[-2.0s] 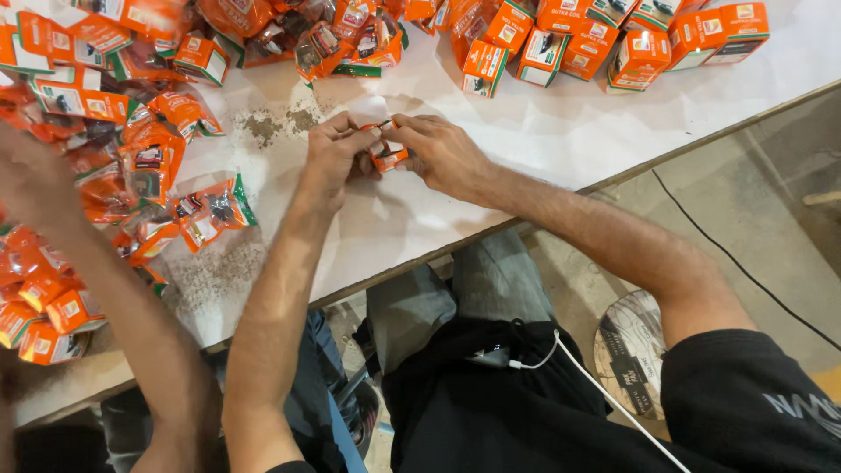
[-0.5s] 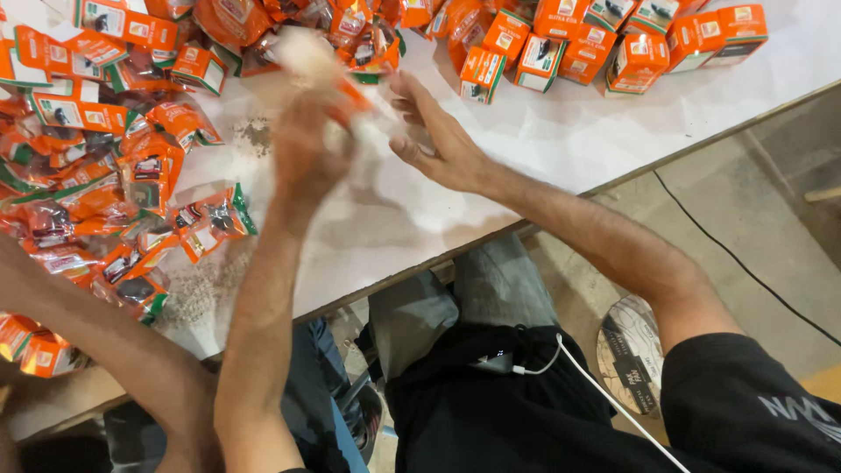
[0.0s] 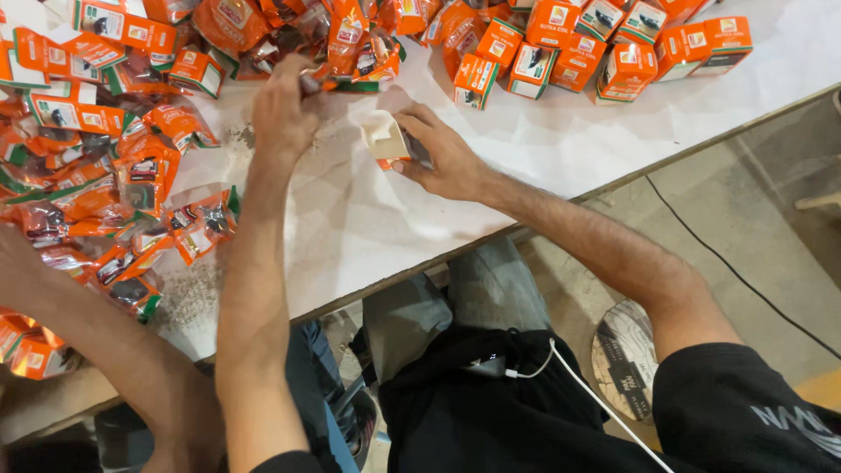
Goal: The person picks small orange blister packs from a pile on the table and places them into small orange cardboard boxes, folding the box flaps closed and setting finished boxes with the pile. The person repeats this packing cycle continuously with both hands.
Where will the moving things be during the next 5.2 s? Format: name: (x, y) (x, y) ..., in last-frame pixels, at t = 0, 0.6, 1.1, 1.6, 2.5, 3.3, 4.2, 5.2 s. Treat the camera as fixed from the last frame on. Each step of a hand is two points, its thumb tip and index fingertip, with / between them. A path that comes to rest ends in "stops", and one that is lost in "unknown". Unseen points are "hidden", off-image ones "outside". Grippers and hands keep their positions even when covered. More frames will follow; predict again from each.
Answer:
small orange cardboard box: (390, 142) (399, 158) (385, 157) (379, 158) (390, 155) (546, 35) stops
small orange cardboard box: hidden hidden hidden hidden hidden hidden (392, 138) (402, 154)
orange blister pack: (309, 83) (378, 153) (377, 152) (374, 159) hidden hidden hidden hidden
orange blister pack: (344, 35) (344, 35) (344, 35) (344, 35) (344, 35) (344, 35) (349, 66) (387, 148)
left hand: (316, 93)/(309, 67) (384, 168)/(377, 145) (383, 145)/(378, 128) (358, 147)/(362, 149) (383, 169)/(380, 159) unknown
right hand: (394, 168)/(389, 118) (391, 185)/(384, 136) (389, 184)/(387, 126) (391, 178)/(380, 144) (390, 182)/(386, 109) (396, 149)/(405, 80) (401, 168)/(392, 103) (391, 183)/(389, 138)

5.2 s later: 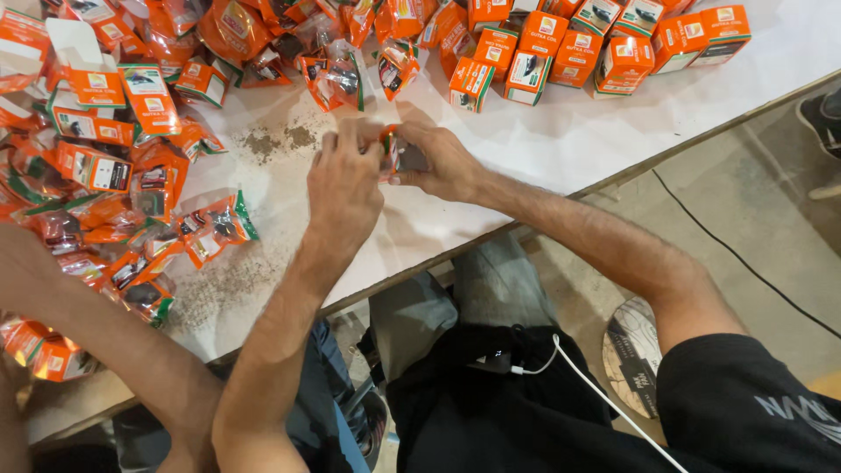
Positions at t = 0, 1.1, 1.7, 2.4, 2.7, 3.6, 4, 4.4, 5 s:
small orange cardboard box: (403, 155) (379, 157) (385, 158) (389, 161) (458, 38) stops
small orange cardboard box: hidden hidden hidden (284, 154) (284, 154) (388, 140) (401, 154) (392, 161) (375, 162)
orange blister pack: (334, 76) (334, 76) (334, 76) (334, 76) (334, 76) (327, 115) (375, 140) (381, 159) hidden
left hand: (375, 170)/(380, 151) (371, 149)/(375, 137) (375, 172)/(377, 145) (382, 198)/(377, 165) (308, 149)/(258, 117) (353, 124)/(332, 96) (394, 167)/(380, 144) (383, 160)/(379, 147) (365, 151)/(372, 140)
right hand: (393, 185)/(390, 140) (401, 180)/(387, 153) (390, 177)/(387, 134) (394, 176)/(374, 119) (420, 114)/(440, 52) (400, 174)/(395, 120) (393, 182)/(388, 143) (392, 187)/(385, 140) (398, 180)/(378, 145)

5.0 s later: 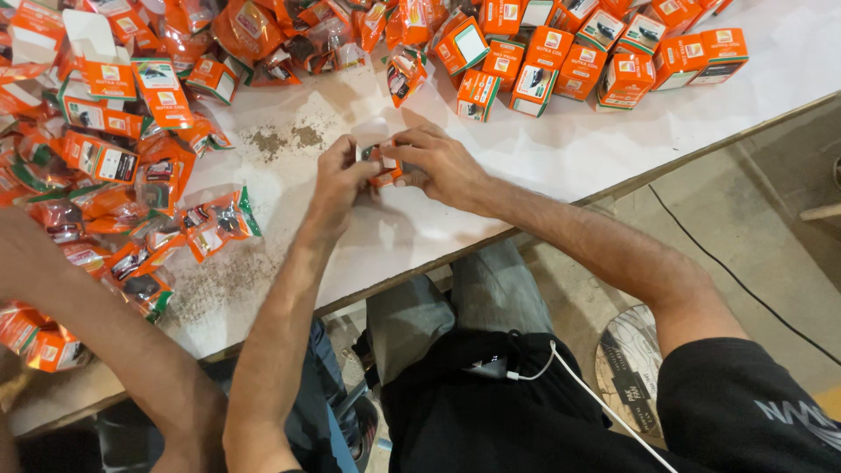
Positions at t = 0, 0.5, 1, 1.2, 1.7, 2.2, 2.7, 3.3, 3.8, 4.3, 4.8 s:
small orange cardboard box: (162, 92) (162, 92) (162, 92) (162, 92) (161, 86) (401, 148) (393, 154) (404, 162) (389, 162) (386, 167) (394, 160)
orange blister pack: (406, 74) (406, 74) (406, 74) (406, 74) (406, 74) (407, 75) (338, 125) (391, 159) (381, 156) hidden hidden
left hand: (371, 154)/(377, 144) (374, 158)/(376, 141) (388, 175)/(385, 164) (387, 189)/(386, 175) (196, 84)/(134, 56) (385, 77)/(396, 55) (323, 131)/(329, 107) (389, 177)/(391, 143) (378, 146)/(372, 143) (377, 152)/(376, 151) (390, 173)/(385, 156)
right hand: (402, 184)/(384, 149) (396, 185)/(392, 151) (394, 185)/(400, 136) (396, 188)/(390, 132) (405, 129)/(425, 63) (417, 174)/(408, 118) (401, 191)/(401, 140) (398, 194)/(397, 147) (397, 188)/(398, 131) (398, 187)/(388, 153) (396, 186)/(404, 148)

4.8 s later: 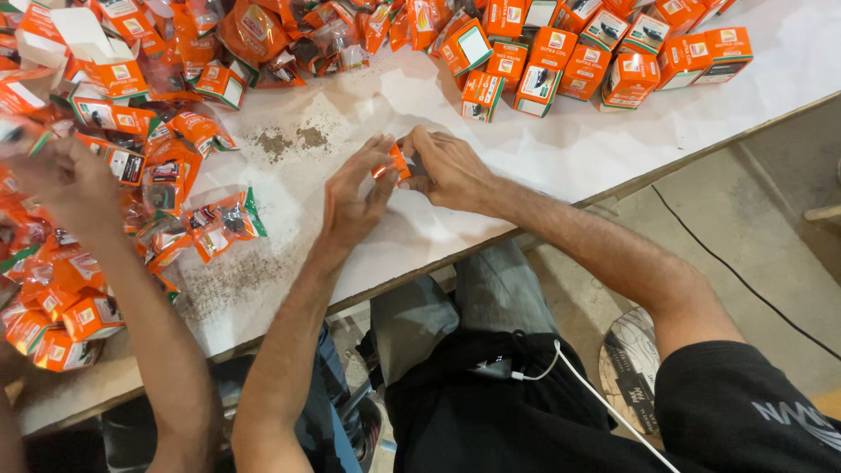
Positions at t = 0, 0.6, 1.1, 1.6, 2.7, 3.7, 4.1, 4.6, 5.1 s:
small orange cardboard box: (399, 162) (454, 47) hidden hidden hidden hidden hidden hidden hidden
small orange cardboard box: (219, 84) (219, 84) (386, 128) (399, 143) (407, 164) (396, 163) (397, 161) (403, 126) hidden
orange blister pack: (280, 70) (280, 70) (280, 70) (315, 107) (388, 162) hidden hidden hidden hidden
left hand: (394, 175)/(390, 158) (314, 124)/(293, 96) (380, 143)/(352, 111) (305, 130)/(308, 86) (391, 155)/(374, 141) (391, 158)/(394, 132) (398, 171)/(395, 161) (364, 152)/(355, 112) (280, 88)/(258, 39)
right hand: (401, 188)/(409, 150) (420, 116)/(462, 46) (401, 144)/(391, 120) (402, 171)/(404, 114) (401, 193)/(391, 147) (408, 179)/(415, 146) (409, 180)/(415, 139) (413, 146)/(422, 75) (400, 151)/(405, 92)

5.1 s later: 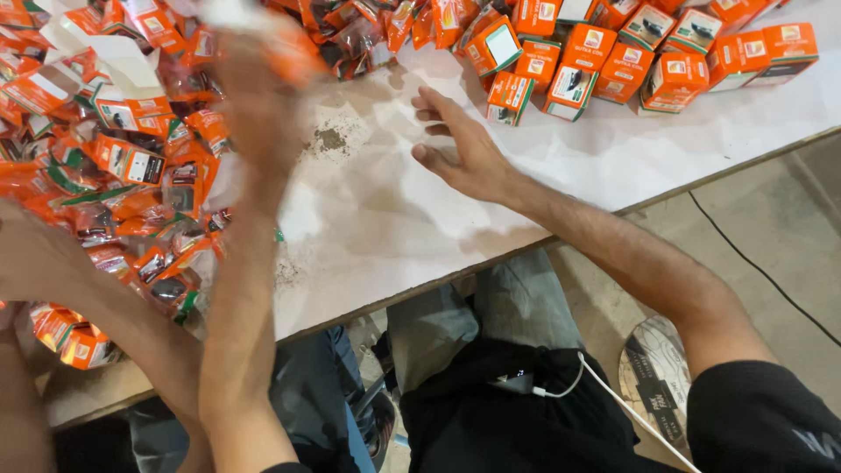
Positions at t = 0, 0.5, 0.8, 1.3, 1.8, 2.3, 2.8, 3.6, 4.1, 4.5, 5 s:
small orange cardboard box: (279, 43) (419, 89) (440, 96) (410, 144) (425, 150) (414, 147) (407, 158) (416, 154) (408, 154) hidden hidden
small orange cardboard box: hidden hidden hidden hidden hidden hidden hidden hidden (332, 78) (367, 104) (409, 136)
orange blister pack: (357, 50) (357, 50) (358, 78) (360, 121) (406, 139) (402, 146) (402, 151) hidden hidden hidden hidden
left hand: (300, 86)/(278, 36) (409, 104)/(415, 66) (402, 101)/(395, 47) (374, 126)/(351, 93) (413, 162)/(412, 138) (399, 139)/(384, 122) (386, 143)/(398, 142) (407, 156)/(402, 148) (412, 194)/(405, 170) (327, 100)/(267, 55) (398, 134)/(390, 101)
right hand: (422, 151)/(429, 89) (417, 131)/(442, 64) (430, 126)/(443, 75) (420, 172)/(413, 124) (416, 177)/(416, 136) (419, 175)/(417, 115) (424, 168)/(406, 139) (414, 177)/(417, 126) (420, 181)/(404, 126) (441, 107)/(501, 32) (418, 162)/(405, 103)

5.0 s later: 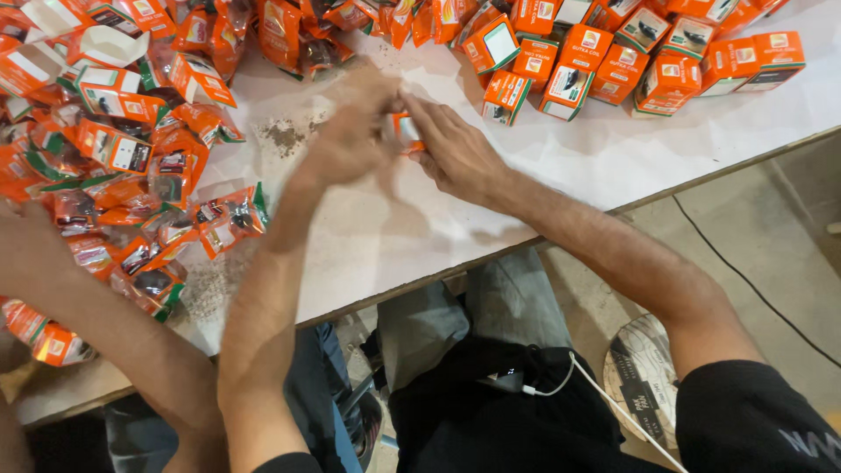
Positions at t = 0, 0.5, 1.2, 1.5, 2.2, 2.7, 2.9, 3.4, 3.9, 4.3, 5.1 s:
small orange cardboard box: (405, 131) (407, 146) (418, 148) (416, 149) (398, 152) (408, 152) (409, 154) (416, 152) (408, 151) hidden hidden
small orange cardboard box: (201, 81) (201, 81) (201, 81) (201, 81) (201, 81) (201, 81) (201, 81) (201, 81) (201, 81) (192, 72) (400, 123)
orange blister pack: (281, 34) (322, 88) (405, 138) (401, 140) (394, 143) hidden hidden hidden hidden hidden hidden
orange blister pack: (323, 55) (323, 55) (323, 55) (323, 55) (323, 55) (323, 55) (323, 55) (323, 55) (323, 55) (323, 55) (366, 116)
left hand: (393, 130)/(386, 96) (331, 99)/(316, 67) (405, 150)/(399, 138) (406, 142)/(380, 118) (393, 149)/(400, 135) (392, 140)/(396, 124) (402, 172)/(404, 137) (404, 165)/(403, 156) (397, 158)/(397, 147) (199, 55)/(179, 52) (365, 128)/(364, 89)
right hand: (413, 159)/(401, 98) (413, 177)/(408, 131) (411, 180)/(408, 139) (413, 184)/(404, 136) (418, 177)/(399, 140) (407, 177)/(421, 138) (413, 175)/(424, 129) (410, 179)/(428, 131) (418, 166)/(403, 132) (444, 81)/(478, 1) (412, 155)/(407, 103)

